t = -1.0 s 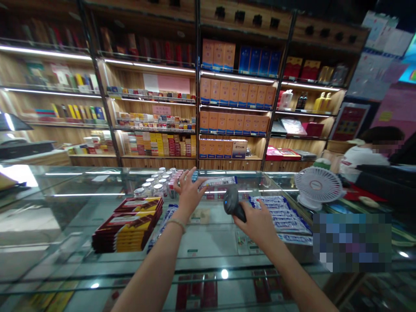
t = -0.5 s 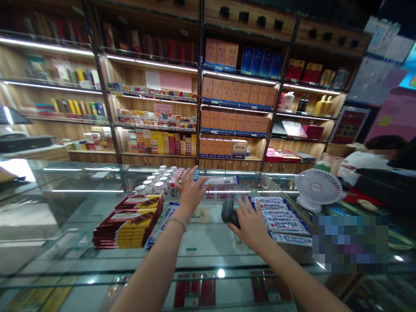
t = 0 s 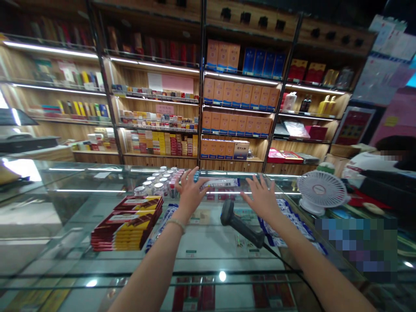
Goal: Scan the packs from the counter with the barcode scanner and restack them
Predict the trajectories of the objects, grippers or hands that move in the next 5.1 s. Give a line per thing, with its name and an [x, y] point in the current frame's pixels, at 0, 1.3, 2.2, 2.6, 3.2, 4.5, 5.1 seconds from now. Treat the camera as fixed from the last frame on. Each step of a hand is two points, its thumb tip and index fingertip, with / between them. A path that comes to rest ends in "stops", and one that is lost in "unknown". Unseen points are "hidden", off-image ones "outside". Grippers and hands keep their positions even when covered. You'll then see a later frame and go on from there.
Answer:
long blue and white pack: [222, 182] [232, 186] [217, 182] [181, 203] [169, 229] [180, 221] [180, 221]
left hand: [207, 187]/[208, 182] [212, 187]/[210, 184] [196, 186]/[193, 192] [160, 219]/[158, 226] [152, 244]/[152, 249] [191, 214]/[187, 197] [242, 196]/[238, 182]
right hand: [242, 193]/[246, 181] [245, 184]/[244, 189] [232, 172]/[233, 176] [196, 185]/[197, 187] [177, 207]/[178, 204] [203, 193]/[203, 179] [260, 187]/[258, 175]

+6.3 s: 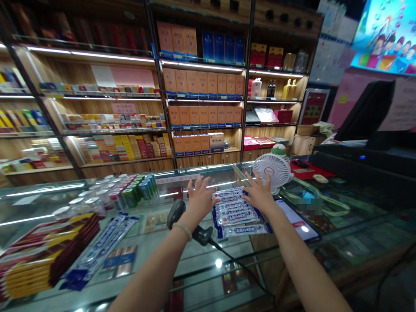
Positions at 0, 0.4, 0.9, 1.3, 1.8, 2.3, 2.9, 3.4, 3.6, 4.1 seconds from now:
long blue and white pack: [229, 192] [230, 192] [227, 192] [203, 183] [181, 187] [180, 192] [179, 194] [181, 196] [181, 195] [172, 187]
left hand: [216, 199]/[216, 195] [215, 202]/[214, 201] [211, 197]/[210, 197] [181, 187]/[179, 186] [160, 189]/[158, 191] [163, 193]/[163, 197] [160, 193]/[161, 195] [164, 201]/[167, 194] [161, 200]/[164, 194] [149, 195]/[149, 190]
right hand: [244, 195]/[243, 192] [246, 195]/[246, 194] [244, 187]/[243, 188] [219, 178]/[220, 180] [199, 183]/[200, 184] [192, 193]/[189, 188] [190, 194]/[191, 195] [189, 197]/[193, 201] [190, 194]/[194, 196] [183, 201]/[192, 180]

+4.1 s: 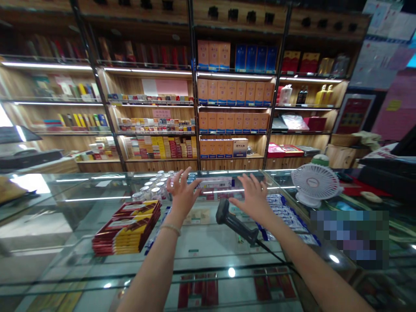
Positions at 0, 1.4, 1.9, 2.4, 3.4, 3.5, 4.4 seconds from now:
black handheld barcode scanner: [236, 224] [238, 205] [230, 209] [225, 216] [230, 227] stops
long blue and white pack: [216, 183] [215, 183] [214, 183] [214, 183] [217, 184] [218, 184] [226, 187]
left hand: [201, 188]/[201, 183] [200, 188]/[199, 182] [200, 189]/[200, 182] [200, 189]/[200, 182] [202, 188]/[203, 186] [204, 188]/[204, 188] [205, 189]/[205, 191]
right hand: [231, 196]/[238, 179] [230, 214]/[236, 208] [227, 217]/[232, 209] [222, 223]/[227, 212] [233, 188]/[230, 183] [234, 186]/[232, 185] [240, 186]/[240, 188]

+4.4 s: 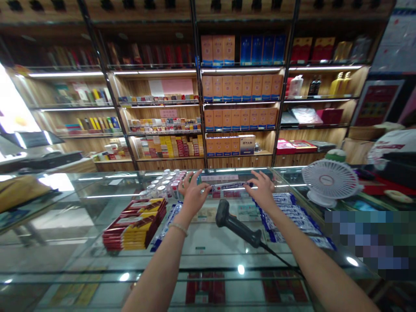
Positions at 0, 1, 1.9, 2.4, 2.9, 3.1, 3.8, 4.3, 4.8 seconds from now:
long blue and white pack: [229, 185] [177, 206] [172, 227] [173, 225] [176, 221] stops
left hand: [209, 187]/[210, 189] [159, 223]/[157, 232] [157, 243]/[155, 246] [159, 239]/[158, 231] [174, 224]/[170, 209] [189, 214]/[186, 201] [241, 188]/[237, 176] [260, 182]/[257, 170] [261, 195]/[260, 186]
right hand: [245, 184]/[246, 186] [194, 186]/[196, 186] [185, 207]/[187, 203] [185, 207]/[188, 200] [197, 199]/[197, 188] [213, 192]/[212, 182] [273, 180]/[271, 172] [282, 184]/[279, 176] [286, 197]/[283, 189]

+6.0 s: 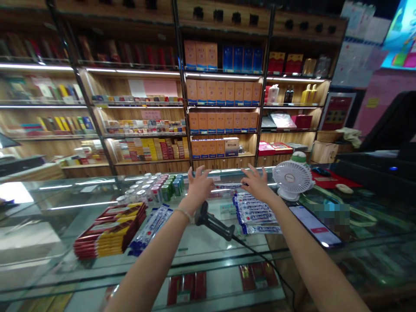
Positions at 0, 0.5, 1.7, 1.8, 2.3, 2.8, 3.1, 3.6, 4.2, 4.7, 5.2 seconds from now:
black handheld barcode scanner: [214, 224] [214, 224] [214, 224] [214, 224] [214, 224] [214, 224] [214, 224] [214, 224] [208, 218] [216, 209] [212, 209]
long blue and white pack: [227, 185] [206, 188] [206, 190] [207, 190] [207, 189] [205, 192] [204, 191] [200, 190] stops
left hand: [212, 187]/[213, 188] [189, 189]/[191, 189] [195, 193]/[195, 194] [196, 194]/[195, 195] [198, 197]/[198, 187] [196, 196]/[196, 191] [194, 196]/[194, 191] [190, 195]/[190, 190] stops
right hand: [242, 185]/[242, 186] [221, 186]/[221, 188] [215, 190]/[215, 188] [216, 190]/[216, 190] [216, 189]/[217, 191] [214, 191]/[215, 193] [213, 190]/[213, 182] [202, 226]/[210, 206] [203, 224]/[209, 217] [211, 220]/[216, 216] [208, 218]/[215, 212]

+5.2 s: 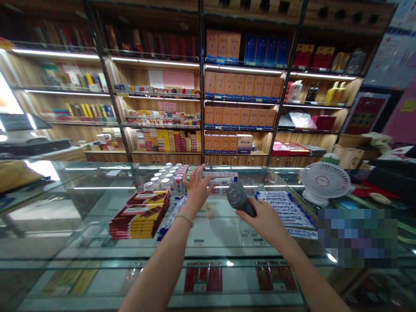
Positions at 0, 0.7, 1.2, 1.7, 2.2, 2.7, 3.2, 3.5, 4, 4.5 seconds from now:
black handheld barcode scanner: [242, 202] [233, 205] [240, 215] [240, 215] [240, 215] [240, 215] [240, 215] [240, 215] [240, 215] hidden
long blue and white pack: [222, 180] [222, 180] [223, 180] [222, 180] [223, 183] [228, 180] [229, 179] [226, 172] [196, 185] [183, 215]
left hand: [212, 186]/[213, 180] [211, 185]/[212, 180] [211, 184]/[211, 179] [211, 185]/[211, 180] [212, 182]/[212, 182] [216, 183]/[214, 178] [213, 178]/[210, 180] [207, 174]/[204, 177] [176, 196]/[173, 201] [170, 229]/[167, 235]
right hand: [237, 210]/[243, 205] [230, 213]/[235, 201] [227, 217]/[231, 202] [234, 186]/[232, 175] [236, 184]/[234, 182] [243, 180]/[241, 181] [247, 177]/[246, 179] [242, 167]/[242, 169] [212, 174]/[212, 176] [192, 195]/[192, 195]

